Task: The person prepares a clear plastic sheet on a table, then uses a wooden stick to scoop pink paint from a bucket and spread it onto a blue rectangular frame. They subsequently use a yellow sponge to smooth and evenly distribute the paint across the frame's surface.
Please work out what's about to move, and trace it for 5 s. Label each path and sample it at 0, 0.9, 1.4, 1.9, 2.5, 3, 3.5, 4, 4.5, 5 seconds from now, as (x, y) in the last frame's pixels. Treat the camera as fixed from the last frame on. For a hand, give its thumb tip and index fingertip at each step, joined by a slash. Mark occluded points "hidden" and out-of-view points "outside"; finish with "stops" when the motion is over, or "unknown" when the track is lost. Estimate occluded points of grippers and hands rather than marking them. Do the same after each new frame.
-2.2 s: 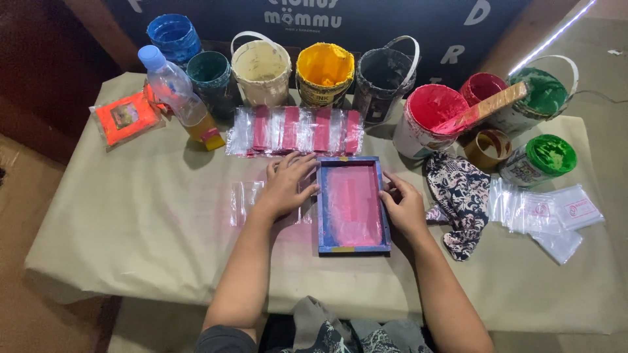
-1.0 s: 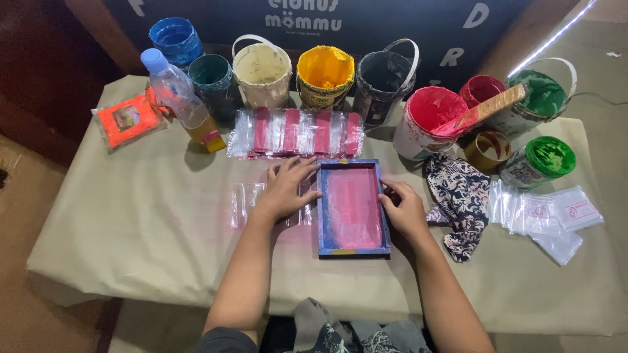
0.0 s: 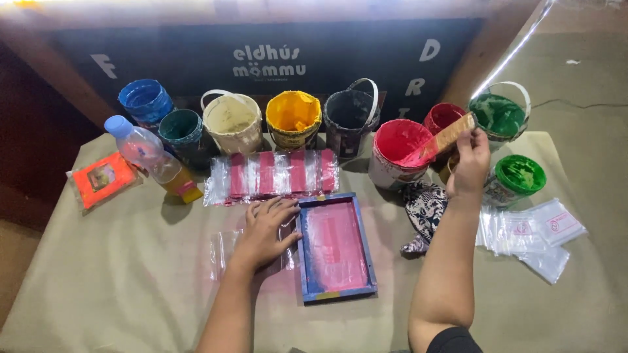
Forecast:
wooden paint stick: (442, 139) (440, 142) (439, 146) (442, 144) (461, 147) (365, 171) (347, 185) (347, 186) (348, 183) (353, 186)
right hand: (463, 128)/(463, 125) (448, 128)/(458, 131) (455, 132)/(442, 132) (461, 131)/(454, 129) (525, 140)/(517, 136) (383, 150)/(373, 153) (351, 170)/(342, 163) (351, 174)/(344, 172) (354, 170)/(348, 168) (360, 167)/(351, 162)

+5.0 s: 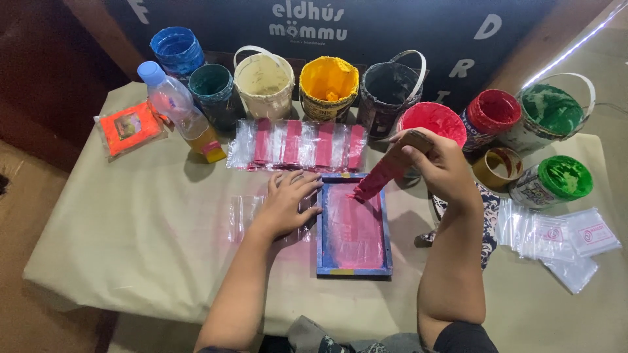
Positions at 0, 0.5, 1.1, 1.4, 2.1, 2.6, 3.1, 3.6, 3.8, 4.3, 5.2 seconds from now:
wooden paint stick: (390, 167) (387, 169) (387, 170) (394, 166) (445, 154) (515, 138) (470, 136) (480, 133) stops
white bucket of pink paint: (427, 137) (427, 137) (427, 137) (427, 137) (427, 137) (427, 137) (427, 137) (427, 137) (427, 137) (430, 140) (441, 134)
right hand: (402, 147)/(393, 141) (395, 150)/(387, 145) (395, 147)/(387, 146) (404, 143)/(397, 141) (497, 120)/(497, 117) (585, 143)/(587, 142) (517, 118)/(557, 112) (381, 172)/(370, 163) (380, 172)/(373, 164) (395, 172)/(392, 168) (400, 169)/(398, 156)

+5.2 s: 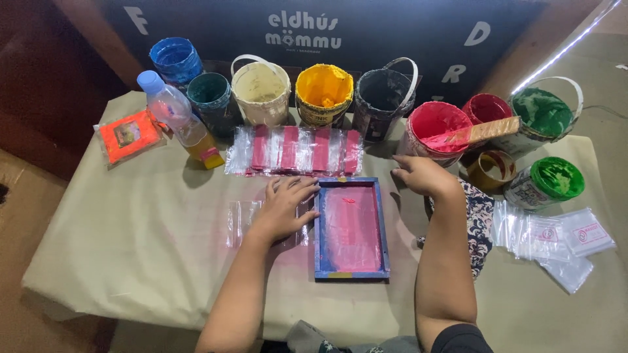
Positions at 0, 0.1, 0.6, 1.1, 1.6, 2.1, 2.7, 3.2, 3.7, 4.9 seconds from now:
small yellow sponge squeegee: (212, 158) (212, 158) (212, 158) (212, 158) (212, 158) (222, 160) (339, 193) (403, 218) (405, 218) (391, 209)
black and white patterned cloth: (477, 216) (477, 216) (477, 216) (477, 216) (477, 216) (477, 216) (477, 216) (477, 216) (477, 216) (446, 213)
left hand: (316, 215)/(317, 189) (317, 215)/(317, 190) (301, 191)/(298, 178) (204, 187)/(202, 175) (200, 184)/(194, 170) (195, 185)/(191, 173) (242, 175)/(246, 163) (301, 175)/(314, 169) (397, 212)/(394, 200) (382, 199)/(380, 191)
right hand: (396, 171)/(394, 159) (394, 173)/(393, 161) (342, 200)/(331, 187) (257, 228)/(251, 218) (237, 160)/(235, 152) (235, 167)/(239, 163) (351, 185)/(354, 178) (402, 206)/(402, 198) (395, 206)/(395, 197) (421, 203)/(412, 198)

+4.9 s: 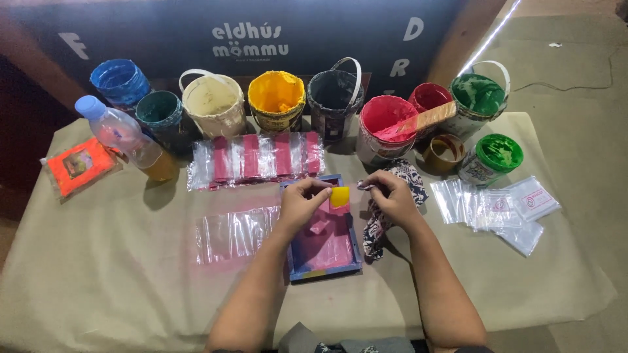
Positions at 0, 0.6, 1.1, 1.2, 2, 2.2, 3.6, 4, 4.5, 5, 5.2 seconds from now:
small yellow sponge squeegee: (339, 199) (340, 207) (341, 212) (341, 211) (339, 209) (339, 208) (341, 212) stops
left hand: (333, 191)/(330, 185) (335, 196)/(337, 192) (338, 199)/(340, 195) (338, 199)/(339, 195) (335, 198)/(336, 194) (334, 198)/(334, 193) (338, 199)/(339, 193) stops
right hand: (371, 190)/(361, 187) (351, 198)/(343, 196) (347, 204)/(340, 203) (348, 204)/(340, 205) (349, 206)/(341, 211) (355, 205)/(346, 211) (343, 204)/(339, 207) (349, 203)/(344, 204) (342, 204)/(339, 207) stops

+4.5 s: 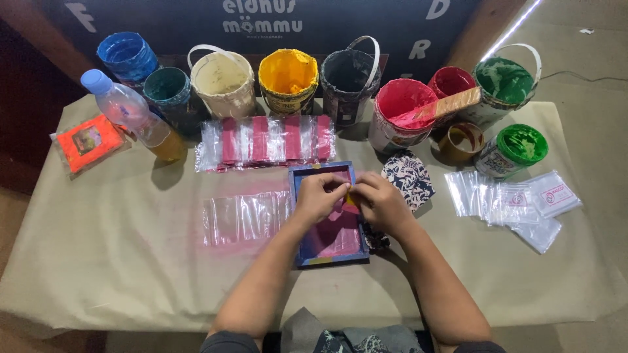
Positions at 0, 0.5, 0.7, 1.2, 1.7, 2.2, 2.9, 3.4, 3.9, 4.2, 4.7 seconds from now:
right hand: (352, 192)/(348, 195) (352, 189)/(352, 194) (351, 189)/(351, 197) (359, 189)/(359, 197) (362, 190)/(359, 194) (365, 185)/(358, 187) (362, 191)/(357, 183) (356, 193)/(351, 194) stops

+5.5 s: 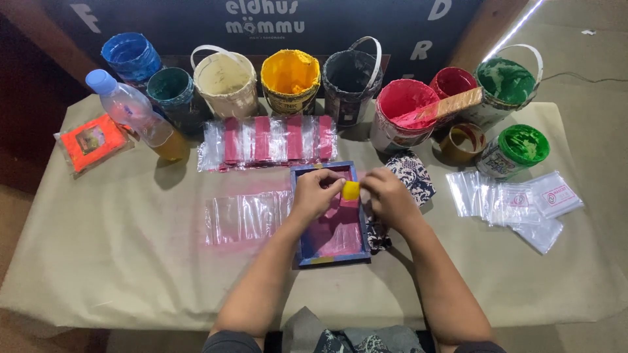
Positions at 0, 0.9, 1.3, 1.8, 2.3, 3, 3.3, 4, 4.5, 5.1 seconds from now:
small yellow sponge squeegee: (350, 192) (358, 175) (354, 177) (348, 173) (354, 169) (357, 169) (356, 168) (361, 173) (335, 157) (323, 159)
black and white patterned cloth: (410, 182) (415, 180) (415, 181) (416, 178) (416, 176) (414, 182) (412, 181) (413, 182) (405, 181) (446, 175)
left hand: (345, 182)/(343, 177) (359, 186)/(351, 166) (362, 188)/(349, 165) (354, 186)/(347, 160) (354, 184)/(347, 159) (357, 185)/(348, 160) (356, 183)/(346, 159) (355, 189)/(356, 168) (337, 171)/(327, 151) (329, 173)/(320, 148)
right hand: (366, 185)/(359, 187) (366, 176)/(368, 175) (360, 180)/(363, 179) (374, 175)/(372, 171) (371, 175)/(370, 173) (361, 179)/(359, 178) (358, 183)/(355, 182) (362, 175)/(362, 174) (372, 194)/(370, 188) (405, 171)/(408, 165)

